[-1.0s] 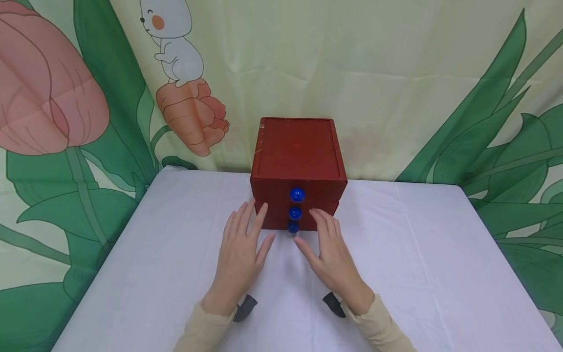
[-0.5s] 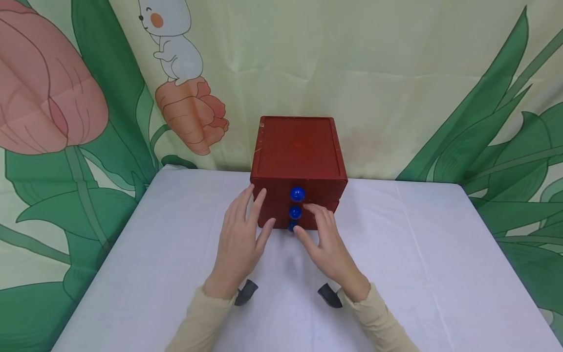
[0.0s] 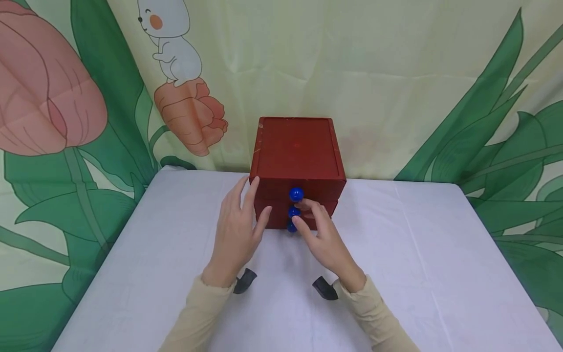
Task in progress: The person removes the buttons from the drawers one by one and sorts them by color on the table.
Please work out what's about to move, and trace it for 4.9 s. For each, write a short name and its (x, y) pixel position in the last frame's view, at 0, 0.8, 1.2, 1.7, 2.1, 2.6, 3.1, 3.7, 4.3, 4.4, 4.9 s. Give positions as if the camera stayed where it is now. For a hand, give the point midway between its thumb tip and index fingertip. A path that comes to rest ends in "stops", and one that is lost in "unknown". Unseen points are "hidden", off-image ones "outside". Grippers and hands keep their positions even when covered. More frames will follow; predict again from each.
red drawer with blue knob: (297, 190) (297, 190) (297, 190) (297, 189) (296, 190) (298, 190) (297, 192) (298, 197) (298, 201) stops
left hand: (267, 194) (269, 169) (269, 163) (267, 161) (266, 160) (265, 160) stops
right hand: (297, 211) (296, 206) (296, 201) (295, 196) (293, 196) (293, 196) (293, 199) (293, 207) (292, 213) stops

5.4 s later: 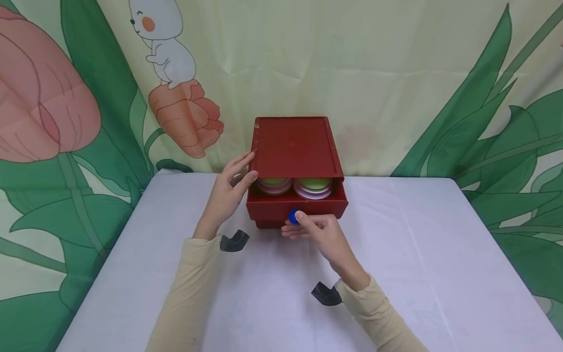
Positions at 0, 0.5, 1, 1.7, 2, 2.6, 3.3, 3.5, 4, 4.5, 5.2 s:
red drawer with blue knob: (296, 205) (296, 210) (297, 214) (298, 219) (298, 221) (299, 226) (298, 232) stops
right hand: (292, 220) (293, 225) (293, 230) (294, 237) (294, 239) (295, 246) (295, 253) (295, 254) (294, 259) (295, 256) (308, 253)

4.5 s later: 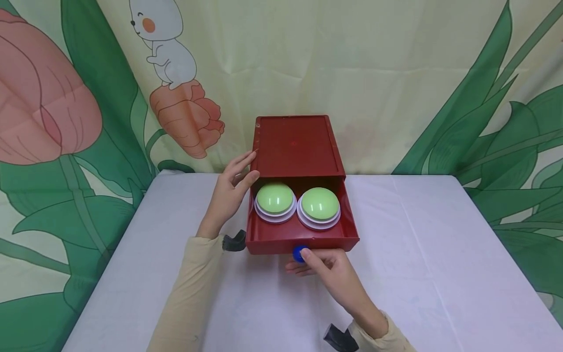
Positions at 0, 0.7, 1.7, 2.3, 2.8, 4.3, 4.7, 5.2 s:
right hand: (298, 255) (311, 251) (338, 245) (351, 223) (344, 208) (321, 209) (319, 209) (317, 210)

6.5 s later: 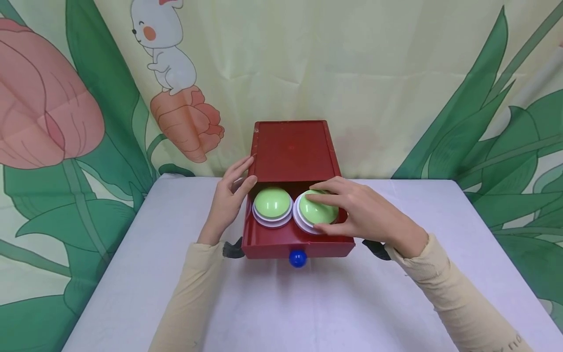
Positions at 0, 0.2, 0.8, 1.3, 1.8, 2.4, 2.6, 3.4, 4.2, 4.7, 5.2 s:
green push button with white base: (317, 210) (317, 209) (319, 204) (326, 197) (341, 195) (357, 194) (361, 195) (368, 196) (364, 202) (360, 209) (358, 210)
right hand: (314, 215) (315, 214) (319, 207) (325, 199) (341, 198) (360, 197) (364, 197) (372, 197) (363, 203) (358, 209) (356, 210)

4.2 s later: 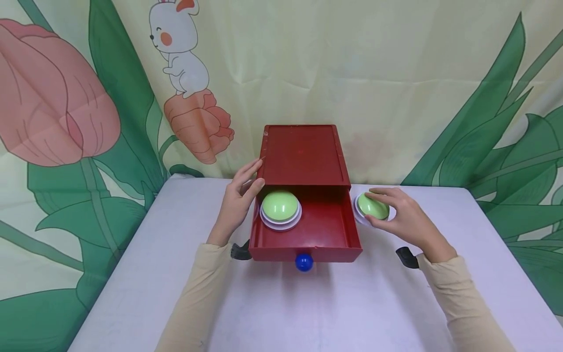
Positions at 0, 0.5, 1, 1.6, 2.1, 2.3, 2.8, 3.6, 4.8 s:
green push button with white base: (372, 207) (368, 214) (366, 216) (365, 219) stops
right hand: (371, 208) (366, 214) (364, 215) (362, 218) (361, 218) (360, 218) (360, 210) (357, 197) (340, 189)

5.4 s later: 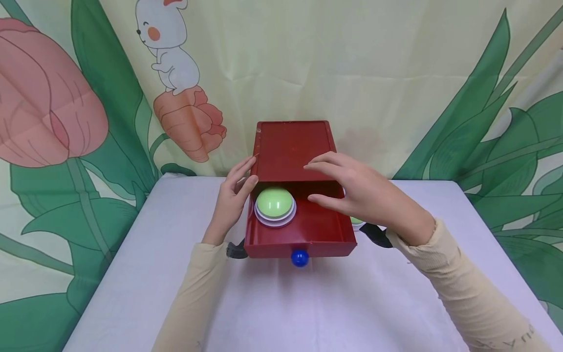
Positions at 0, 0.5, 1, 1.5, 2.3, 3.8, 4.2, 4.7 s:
green push button with white base: (274, 205) (274, 205) (274, 205) (274, 205) (273, 207) (283, 209) (287, 207) (297, 202)
right hand: (311, 187) (291, 190) (278, 199) (275, 209) (268, 211) (279, 216) (282, 215) (293, 211)

